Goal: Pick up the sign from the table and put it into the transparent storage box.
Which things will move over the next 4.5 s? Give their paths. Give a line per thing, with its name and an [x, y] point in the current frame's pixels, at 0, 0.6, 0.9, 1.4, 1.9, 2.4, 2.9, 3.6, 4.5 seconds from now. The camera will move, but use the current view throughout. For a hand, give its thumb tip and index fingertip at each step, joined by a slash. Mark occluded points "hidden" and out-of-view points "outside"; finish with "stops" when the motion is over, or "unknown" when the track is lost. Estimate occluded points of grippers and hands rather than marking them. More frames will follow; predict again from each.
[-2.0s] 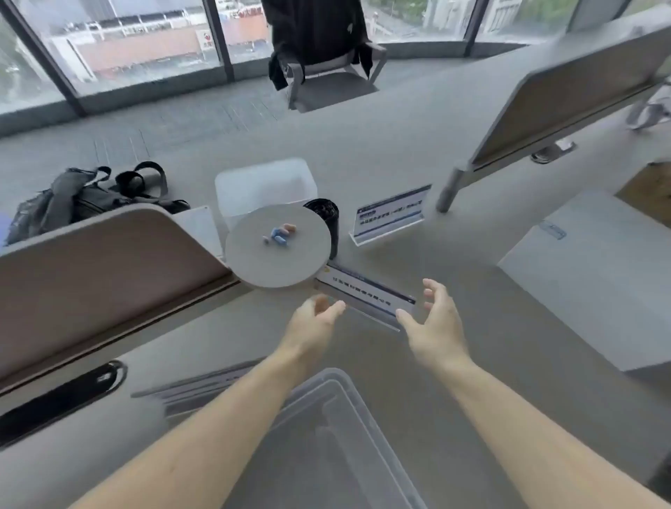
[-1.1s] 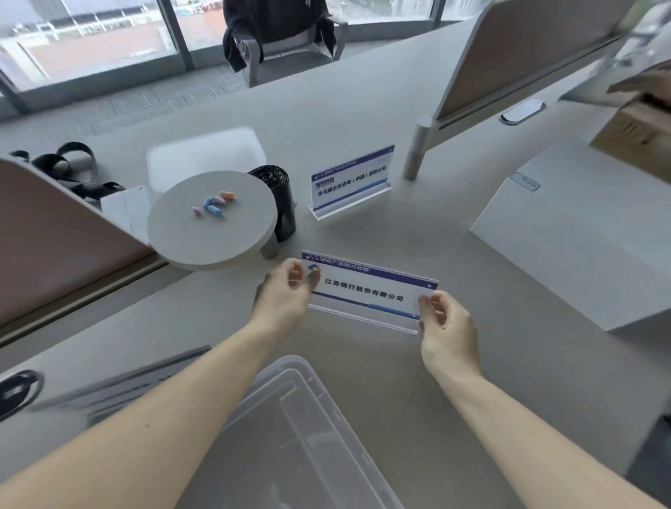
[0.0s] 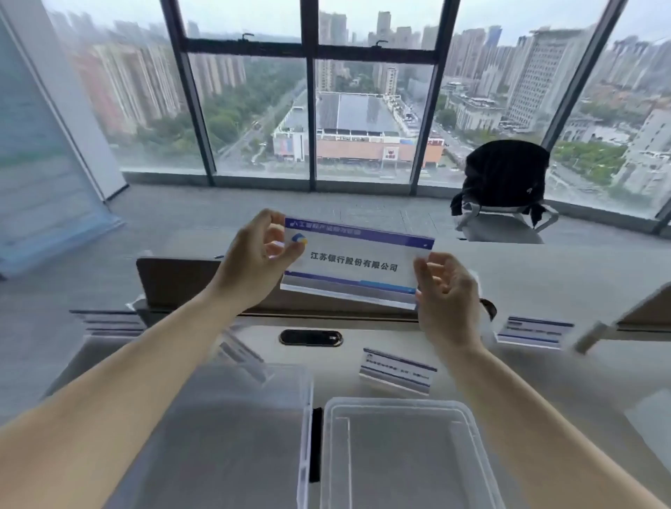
acrylic name sign with blue-orange logo (江苏银行): [354, 262] [146, 347] [148, 398] [143, 457] [146, 431] [133, 449] [113, 474] stops
left hand: [304, 244]/[293, 231] [153, 331]/[159, 324] [140, 383]/[134, 385] [130, 457]/[129, 453] [125, 457]/[131, 440] [169, 399]/[168, 383] [390, 277]/[390, 261] [593, 274]/[586, 267] [511, 329]/[492, 316]
right hand: [419, 255]/[417, 256] [232, 325]/[259, 314] [181, 383]/[196, 382] [166, 457]/[164, 449] [147, 459]/[140, 455] [187, 422]/[196, 398] [449, 324]/[455, 302] outside [562, 336]/[573, 331]

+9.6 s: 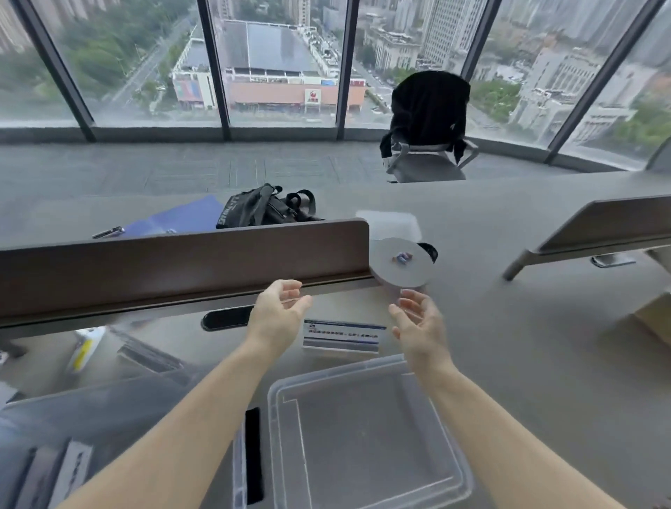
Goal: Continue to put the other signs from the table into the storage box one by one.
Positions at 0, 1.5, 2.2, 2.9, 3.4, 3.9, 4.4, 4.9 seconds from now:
acrylic name sign with purple logo (清控金信资本): [343, 337] [317, 267] [60, 414] [119, 499] [106, 497] [104, 499] [99, 480] [99, 480]
left hand: [309, 297]/[303, 286] [299, 264]/[305, 264] outside [81, 500]/outside [78, 502]/outside [82, 501]/[74, 505] [10, 377]/[12, 361] [60, 344]/[73, 328]
right hand: [391, 305]/[399, 293] [343, 271]/[338, 274] [62, 440]/[62, 427] [117, 502]/[118, 494] outside outside [110, 374]/[103, 357] [151, 324]/[158, 313]

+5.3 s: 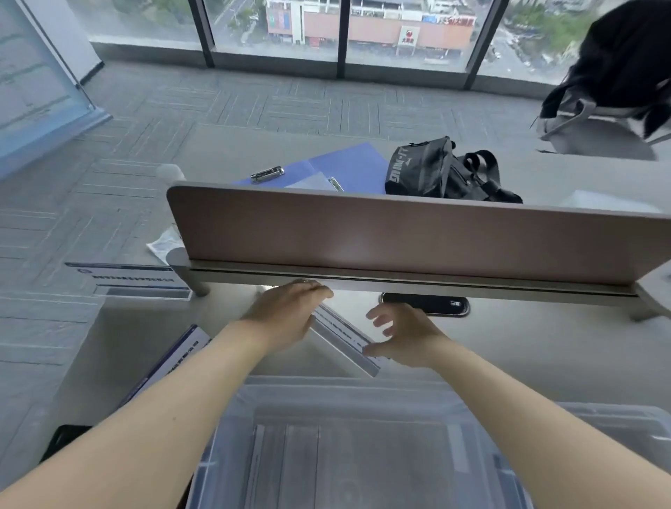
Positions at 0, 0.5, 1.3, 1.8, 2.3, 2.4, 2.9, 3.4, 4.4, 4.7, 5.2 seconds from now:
acrylic name sign with square blue logo (苏州中合会计师事务所): [344, 336] [345, 344] [474, 272] [612, 383] outside outside outside outside outside stops
left hand: [309, 310]/[331, 291] [303, 333]/[300, 337] [407, 231]/[424, 128] [624, 294]/[571, 272] outside outside outside [351, 504]/outside outside outside [98, 430]/[114, 406]
right hand: [362, 351]/[367, 318] [395, 338]/[396, 345] [595, 205]/[584, 225] [571, 378]/[510, 337] outside outside outside outside [104, 390]/[113, 340] [123, 365]/[110, 335] [175, 351]/[171, 359]

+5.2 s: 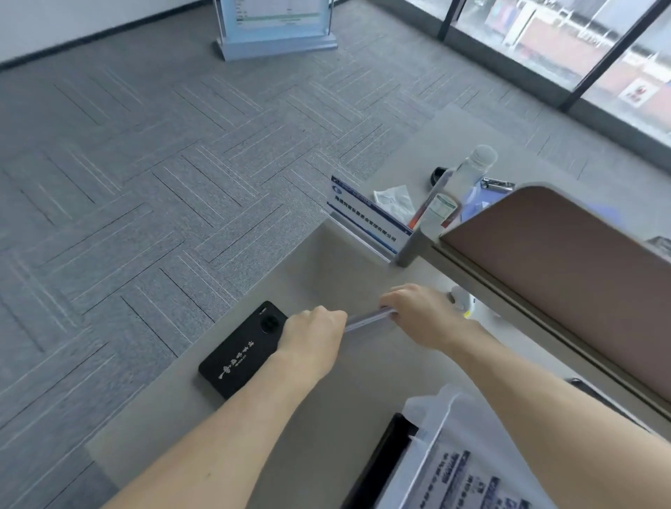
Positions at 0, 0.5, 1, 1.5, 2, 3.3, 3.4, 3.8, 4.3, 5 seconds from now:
acrylic name sign with W logo (上海…企业发展集团): [367, 319] [404, 284] outside outside outside outside stops
left hand: [317, 335]/[330, 323] [380, 282]/[387, 276] outside outside outside outside outside [619, 478]/[579, 401] [354, 218]/[344, 207] [332, 214]/[324, 177]
right hand: [397, 312]/[389, 317] [430, 284]/[410, 273] outside outside outside outside outside outside [420, 250]/[417, 255] [390, 247]/[400, 253]

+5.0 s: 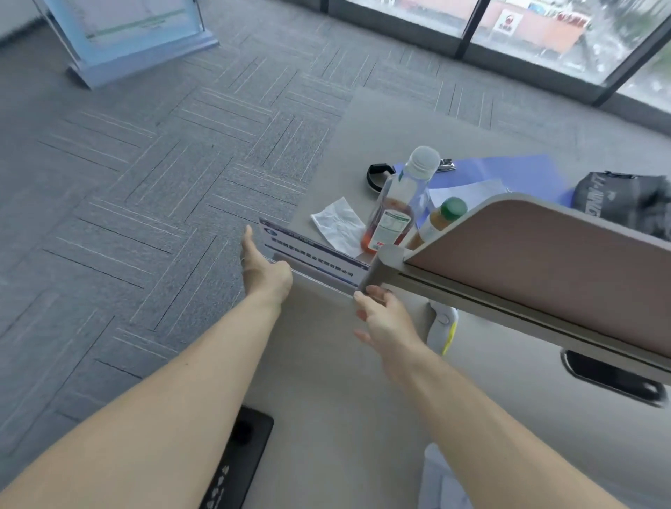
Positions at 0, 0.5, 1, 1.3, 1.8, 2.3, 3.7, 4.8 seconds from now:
acrylic name sign with round blue logo (私募基金管理): [312, 259] [312, 294] [408, 391] outside hidden outside outside outside
left hand: [272, 269]/[247, 226] [277, 299]/[267, 306] [337, 379]/[324, 384] unknown
right hand: [353, 293]/[365, 288] [369, 316]/[372, 310] [480, 388]/[465, 366] outside unknown

